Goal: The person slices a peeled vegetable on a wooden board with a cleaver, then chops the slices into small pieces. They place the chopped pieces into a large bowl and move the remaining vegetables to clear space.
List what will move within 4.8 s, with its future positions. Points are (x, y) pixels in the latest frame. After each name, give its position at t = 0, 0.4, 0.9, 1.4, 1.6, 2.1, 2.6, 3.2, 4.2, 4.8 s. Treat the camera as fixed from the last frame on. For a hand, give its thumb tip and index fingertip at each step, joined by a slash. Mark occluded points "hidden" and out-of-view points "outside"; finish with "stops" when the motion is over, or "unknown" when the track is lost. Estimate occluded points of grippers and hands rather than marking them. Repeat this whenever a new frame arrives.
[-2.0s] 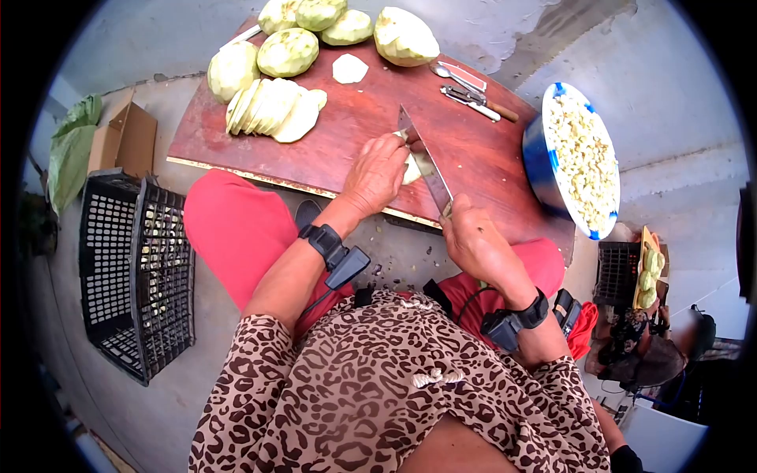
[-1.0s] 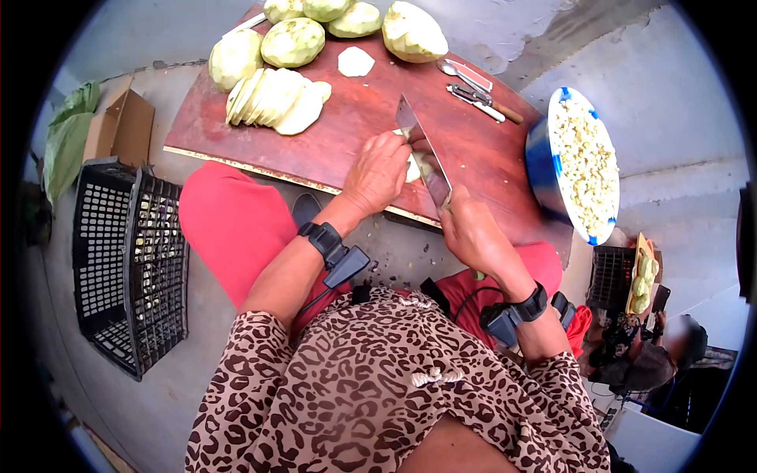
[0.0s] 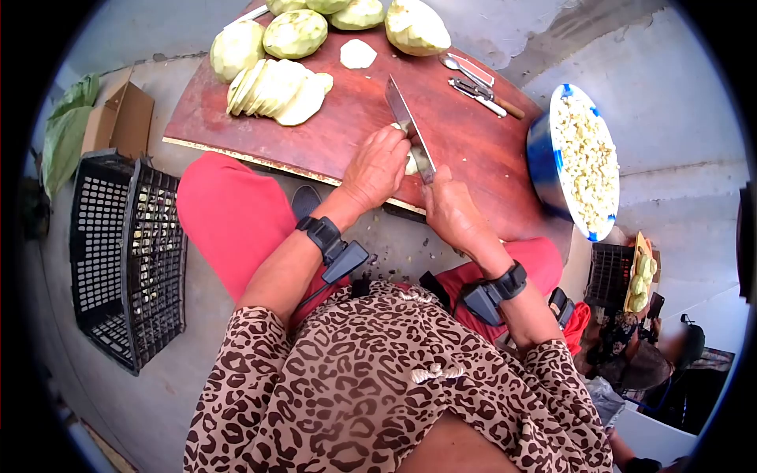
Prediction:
cleaver with green handle: (412, 132) (419, 132) (409, 127) (417, 146) (411, 138) (414, 133) (401, 127) (407, 144) (395, 130) (400, 140)
left hand: (403, 161)/(409, 142) (402, 162)/(406, 142) (400, 162)/(406, 144) (399, 164)/(404, 147) (398, 162)/(403, 147) (397, 163)/(401, 148) (394, 165)/(400, 151) (392, 165)/(397, 151) stops
right hand: (427, 189)/(439, 187) (437, 189)/(449, 184) (425, 183)/(437, 178) (440, 200)/(454, 195) (429, 193)/(440, 186) (434, 190)/(446, 182) (420, 181)/(429, 176) (430, 200)/(441, 194) (414, 186)/(426, 179) (424, 197)/(434, 187)

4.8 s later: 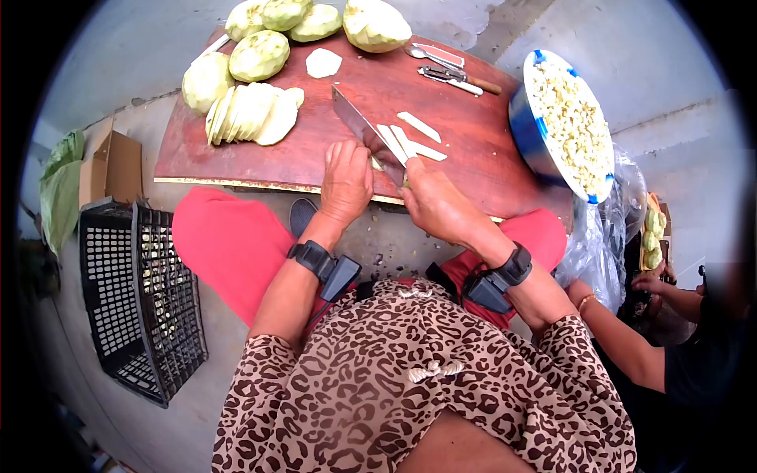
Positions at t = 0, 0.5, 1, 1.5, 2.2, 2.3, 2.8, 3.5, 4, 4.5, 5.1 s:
cleaver with green handle: (371, 140) (393, 126) (455, 117) (469, 113) (487, 143) (485, 144) (481, 148) (475, 150) (462, 149) (444, 133) (424, 137)
pale peeled vegetable pieces: (390, 147) (392, 164) (407, 151) (419, 147) (417, 151) (417, 151) (397, 153) (409, 146) (408, 143) (405, 146) (403, 151)
left hand: (366, 163)/(369, 153) (374, 164)/(378, 152) (404, 168)/(401, 137) (429, 159)/(422, 140) (421, 149)/(428, 127) (422, 153)/(429, 132) (390, 147)/(399, 124) (418, 161)/(402, 125) (411, 172)/(395, 120) (413, 164)/(400, 117) (410, 166)/(391, 143)
right hand: (405, 191)/(414, 179) (406, 170)/(415, 159) (458, 152)/(458, 151) (470, 150)/(471, 151) (483, 173)/(485, 174) (481, 175)/(483, 176) (475, 179)/(477, 179) (470, 184)/(471, 184) (457, 191)/(468, 190) (445, 177)/(457, 173) (431, 192)/(444, 181)

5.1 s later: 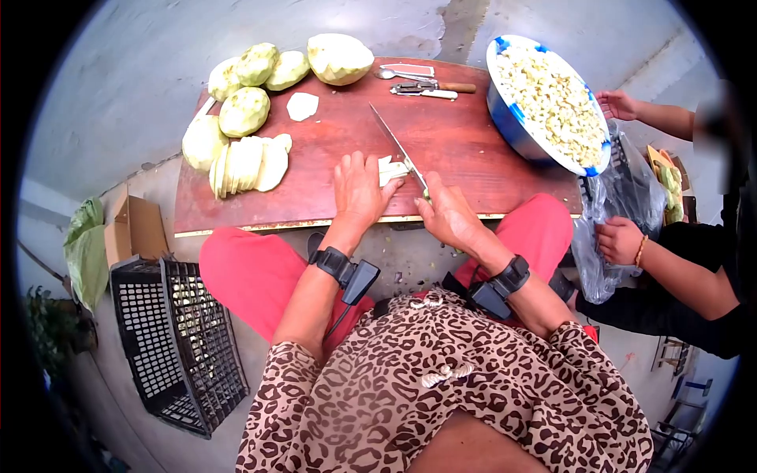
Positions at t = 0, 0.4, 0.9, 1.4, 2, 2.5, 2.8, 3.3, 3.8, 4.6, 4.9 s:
cleaver with green handle: (402, 154) (417, 155) (397, 157) (392, 162) (385, 159) (380, 164) (379, 163) (374, 165) (377, 158) (367, 163) (363, 153)
pale peeled vegetable pieces: (389, 170) (374, 177) (368, 177) (367, 172) (368, 169) (365, 172) stops
left hand: (399, 183)/(377, 166) (382, 202)/(357, 159) (382, 201)/(354, 158) (383, 189)/(356, 157) (375, 183)/(361, 160) (374, 186)/(356, 165) (372, 185)/(353, 161) (371, 188)/(359, 166) (370, 187)/(358, 166) (370, 187)/(365, 170) (372, 187)/(363, 171)
right hand: (420, 203)/(431, 190) (431, 200)/(444, 193) (415, 205)/(428, 199) (411, 210)/(424, 201) (409, 204)/(417, 196) (410, 209)/(416, 200) (408, 207)/(416, 198) (404, 210)/(413, 200) (408, 206)/(418, 198) (400, 204)/(411, 199) (396, 196)/(405, 189)

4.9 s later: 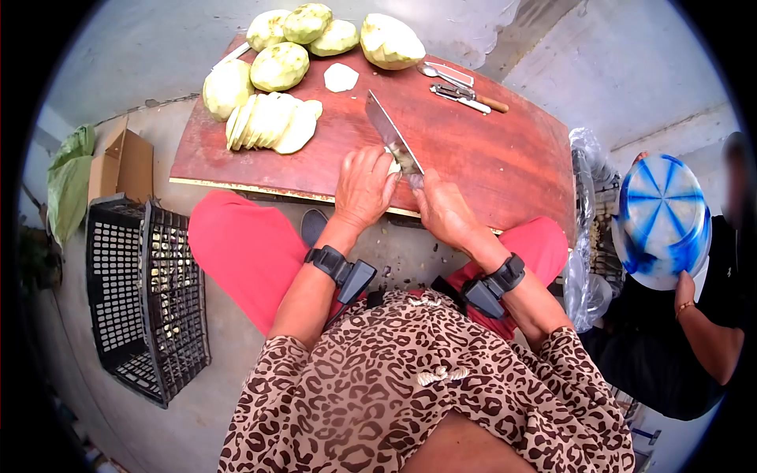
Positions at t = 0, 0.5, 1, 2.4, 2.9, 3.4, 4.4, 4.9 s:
cleaver with green handle: (396, 142) (402, 160) (393, 146) (393, 162) (383, 146) (387, 164) (381, 162) (375, 150)
pale peeled vegetable pieces: (392, 163) (391, 170) (389, 169) (385, 174) (382, 173) (381, 174) (378, 175) (374, 176)
left hand: (395, 177)/(392, 159) (389, 176)/(388, 160) (390, 179)/(389, 160) (381, 183)/(380, 169) (381, 184)/(380, 164) (375, 184)/(376, 169) stops
right hand: (418, 192)/(429, 188) (431, 210)/(441, 208) (417, 196)/(430, 190) (420, 213)/(434, 208) (408, 195)/(419, 188) (416, 216)/(428, 212) (412, 214)/(422, 209) (400, 200)/(411, 191)

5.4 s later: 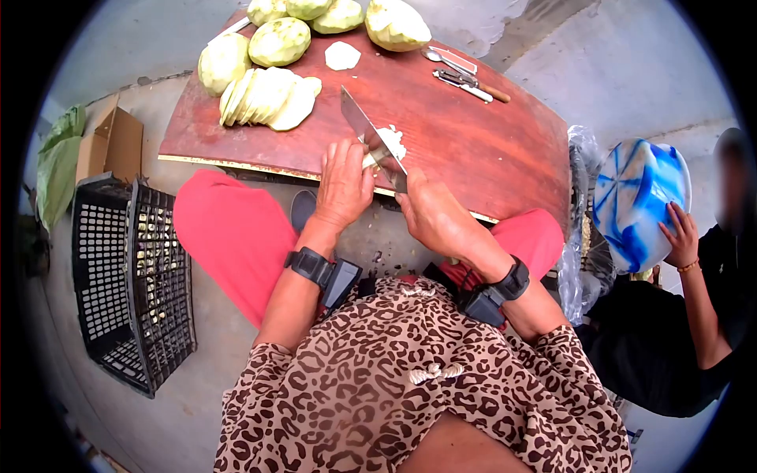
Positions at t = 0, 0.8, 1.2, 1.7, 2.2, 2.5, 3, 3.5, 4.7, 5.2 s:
cleaver with green handle: (375, 142) (370, 142) (370, 143) (367, 139) (372, 133) (377, 131) (376, 134) (371, 142) (386, 130) (427, 141)
left hand: (365, 171)/(366, 150) (365, 173)/(360, 153) (363, 170)/(360, 155) (364, 169)/(360, 156) (367, 163)/(361, 150) (370, 167)/(362, 149) (369, 174)/(358, 154) (361, 168)/(356, 147) (363, 161)/(365, 151) (363, 152)/(362, 137)
right hand: (404, 199)/(414, 195) (401, 199)/(412, 190) (398, 199)/(413, 191) (392, 195)/(403, 185) (394, 186)/(403, 181) (400, 184)/(410, 175) (403, 193)/(412, 179) (401, 199)/(412, 192) (399, 177)/(402, 172) (431, 173)/(428, 177)

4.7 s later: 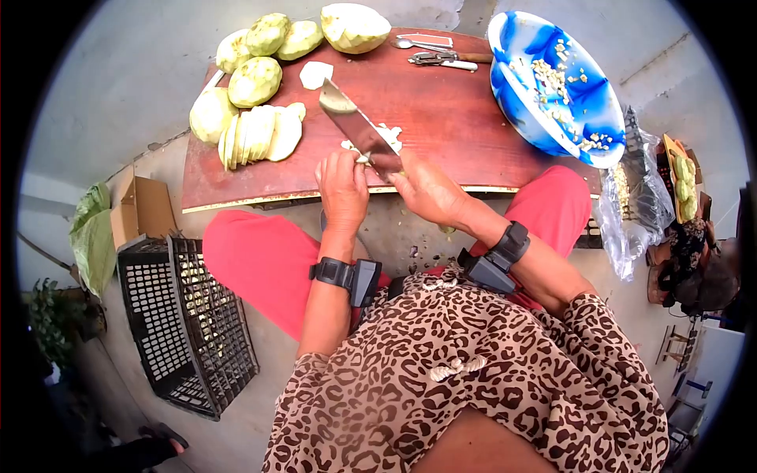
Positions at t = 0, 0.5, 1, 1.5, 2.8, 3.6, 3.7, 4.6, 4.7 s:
cleaver with green handle: (363, 132) (411, 129) (404, 124) (386, 134) (428, 98) (429, 121) (427, 125) (400, 145) (395, 141)
left hand: (359, 167)/(357, 157) (356, 158)/(350, 145) (342, 124)/(350, 117) (330, 120)/(369, 115) (394, 138)/(411, 137) (313, 113)/(320, 117) (335, 123)/(334, 126) (386, 141)/(364, 120) (386, 139)/(363, 119)
right hand: (390, 173)/(393, 167) (423, 159)/(424, 164) (433, 154)/(427, 158) (420, 165)/(415, 172) (439, 129)/(428, 132) (435, 155)/(433, 158) (433, 163)/(432, 165) (406, 190)/(405, 182) (397, 187)/(400, 179)

